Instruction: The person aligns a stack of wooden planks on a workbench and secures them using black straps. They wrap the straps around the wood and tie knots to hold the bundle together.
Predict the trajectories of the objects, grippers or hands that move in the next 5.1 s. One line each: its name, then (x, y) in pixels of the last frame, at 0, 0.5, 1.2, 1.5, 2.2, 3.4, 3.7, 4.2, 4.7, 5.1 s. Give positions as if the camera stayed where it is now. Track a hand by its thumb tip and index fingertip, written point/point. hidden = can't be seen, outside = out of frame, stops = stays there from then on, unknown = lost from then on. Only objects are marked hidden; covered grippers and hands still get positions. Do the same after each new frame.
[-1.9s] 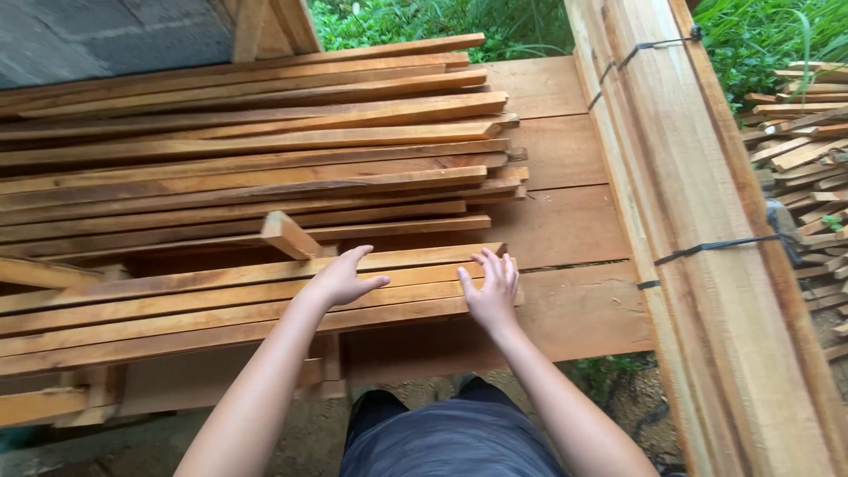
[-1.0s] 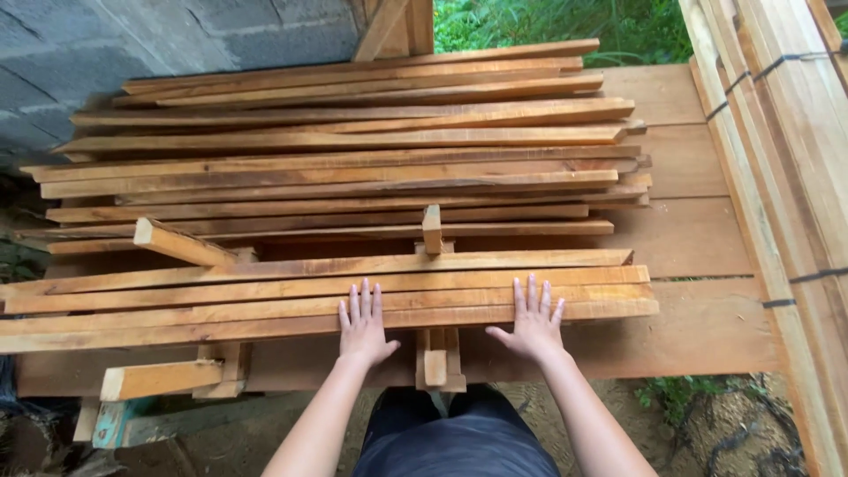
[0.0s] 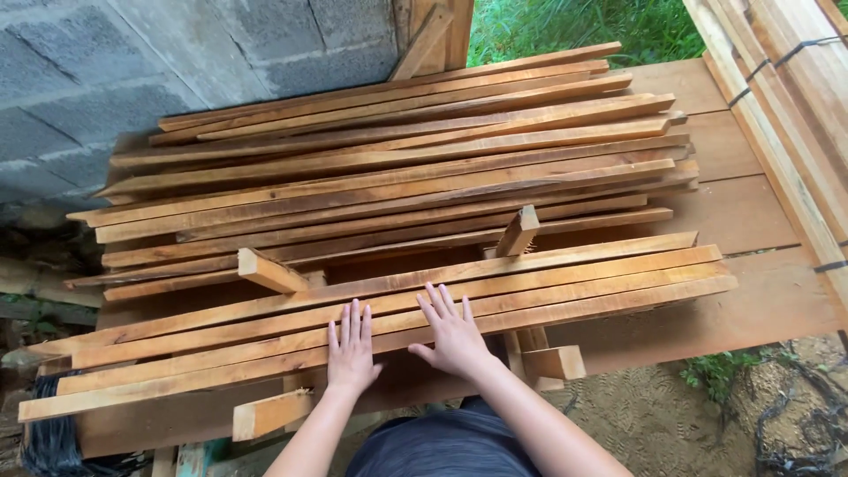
stack of wooden planks: (387, 318) (381, 318) (379, 314) (383, 319) (376, 319) (355, 317) (310, 324) (279, 331) stops
left hand: (378, 364)/(366, 305) (358, 362)/(364, 307) (362, 352)/(365, 302) (365, 357)/(368, 306) (364, 348)/(368, 308) (379, 363)/(353, 335) (302, 449)/(302, 435) (192, 358)/(225, 352) (191, 367)/(222, 351) (199, 368)/(228, 354)
right hand: (409, 344)/(420, 294) (431, 357)/(427, 299) (386, 321)/(405, 266) (376, 276)/(416, 287) (368, 285)/(416, 292) (362, 320)/(355, 279) (262, 352)/(244, 328) (194, 324)/(237, 303) (193, 327)/(242, 314) (194, 330)/(236, 308)

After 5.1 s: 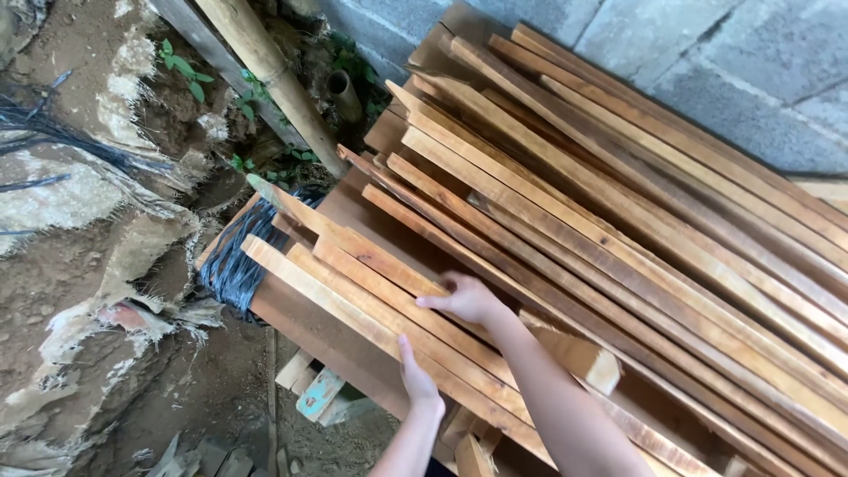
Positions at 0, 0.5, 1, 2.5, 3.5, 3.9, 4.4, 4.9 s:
stack of wooden planks: (493, 378) (568, 441) (580, 448) (588, 438) (520, 397) (509, 388) (491, 378) (486, 376)
left hand: (396, 343)/(412, 332) (409, 453)/(418, 473) (549, 436)/(535, 428) (555, 465)/(524, 463) (416, 343)/(435, 336) (401, 335)/(418, 332) (376, 319)/(391, 315) (393, 326)/(403, 329)
right hand: (420, 308)/(445, 290) (572, 466)/(578, 461) (609, 425)/(617, 427) (602, 445)/(604, 409) (434, 305)/(465, 289) (416, 289)/(442, 278) (398, 284)/(425, 284) (412, 300)/(447, 281)

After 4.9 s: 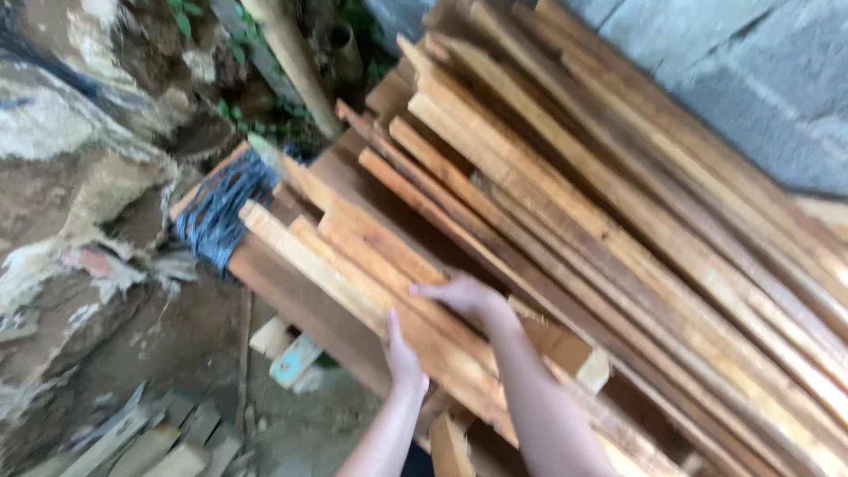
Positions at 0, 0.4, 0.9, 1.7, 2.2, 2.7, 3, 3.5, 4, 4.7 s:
stack of wooden planks: (481, 375) (532, 418) outside (575, 457) (567, 455) (592, 476) outside outside outside outside
left hand: (394, 316)/(401, 318) (405, 336)/(363, 328) outside/(642, 468) outside/(608, 436) outside/(606, 439) outside/(619, 449) outside/(623, 475) outside/(618, 459) outside/(615, 455) outside/(620, 452)
right hand: (416, 292)/(449, 274) (461, 370)/(479, 333) (642, 476)/(646, 476) (636, 454)/(625, 457) (597, 428)/(586, 424) (651, 450)/(628, 469) (649, 461)/(623, 469) outside outside/(657, 466) (646, 459)/outside

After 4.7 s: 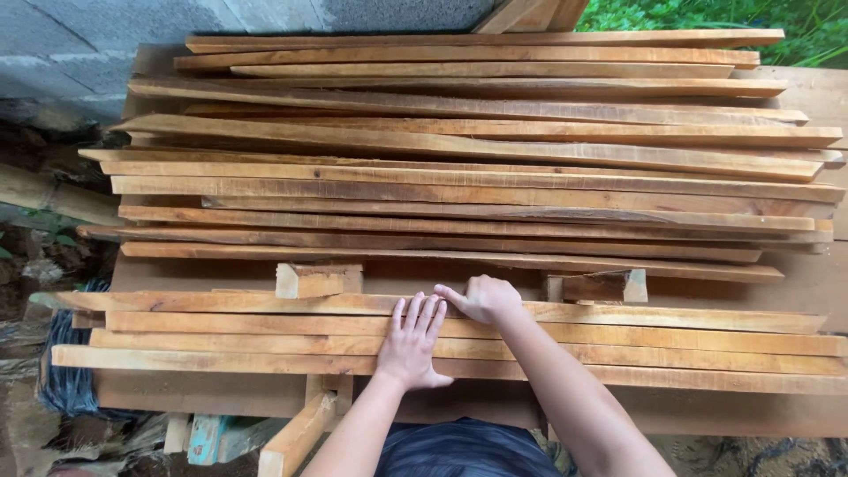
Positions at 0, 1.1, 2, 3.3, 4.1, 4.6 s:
stack of wooden planks: (437, 338) (445, 338) (448, 353) (435, 355) (417, 351) (358, 335)
left hand: (451, 373)/(440, 299) (451, 298)/(432, 284) (442, 305)/(424, 321) (436, 389)/(439, 337) (355, 451)/(359, 438) (271, 355)/(266, 367)
right hand: (437, 290)/(480, 314) (466, 300)/(487, 293) (454, 319)/(494, 319) (452, 333)/(486, 327) (416, 346)/(427, 310) (284, 328)/(287, 287)

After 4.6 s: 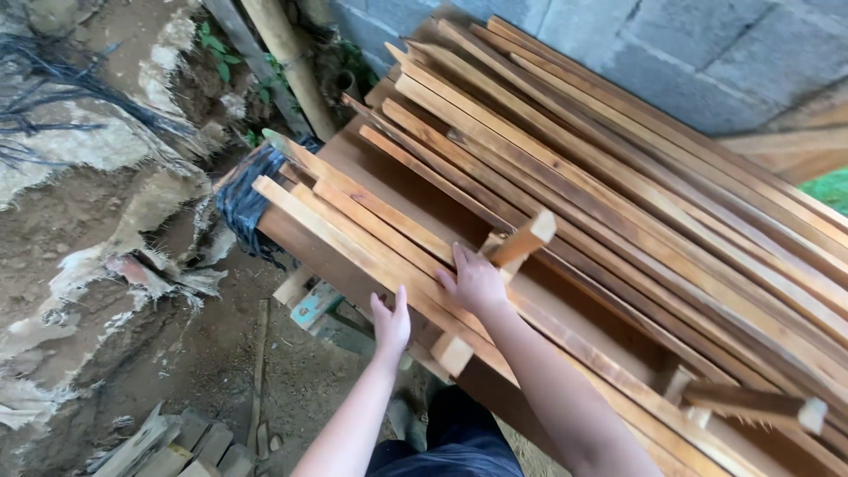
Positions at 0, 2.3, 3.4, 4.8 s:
black strap: hidden (289, 229) (319, 243) (317, 209)
left hand: (403, 288)/(375, 292) (252, 211)/(267, 206) (267, 235)/(264, 233) (355, 244)/(370, 243)
right hand: (435, 275)/(454, 246) (316, 243)/(317, 234) (348, 257)/(344, 263) (347, 252)/(345, 258)

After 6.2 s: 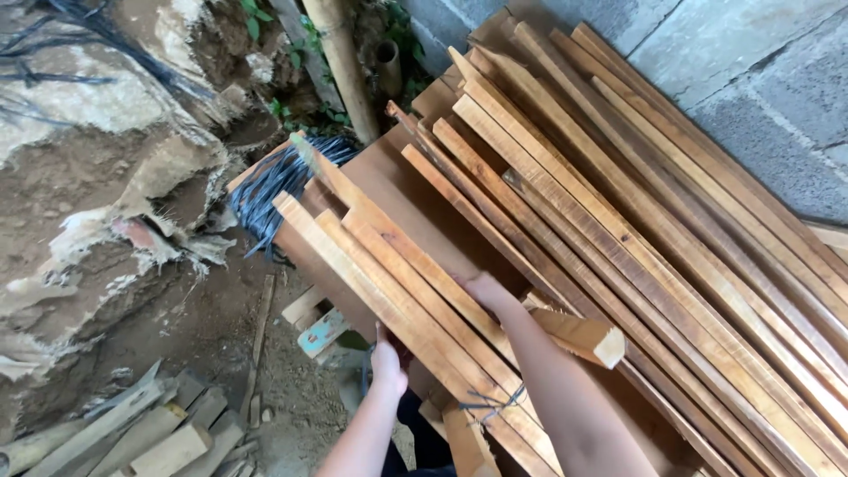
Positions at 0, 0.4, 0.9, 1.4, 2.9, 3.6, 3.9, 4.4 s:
black strap: (493, 401) (544, 404) (452, 388) (476, 346) (472, 323) (445, 355) (451, 362) (458, 345)
left hand: (376, 326)/(393, 318) (390, 374)/(410, 368) (403, 417)/(409, 438) (452, 378)/(461, 380) (495, 352)/(488, 355) (504, 330)/(486, 339) (516, 337)/(488, 335) (453, 360)/(455, 344)
right hand: (458, 281)/(471, 291) (483, 306)/(484, 308) (477, 346)/(470, 335) (475, 329)/(467, 335) (464, 325)/(461, 325) (462, 350)/(459, 342) (471, 343)/(462, 344) (475, 333)/(467, 341)

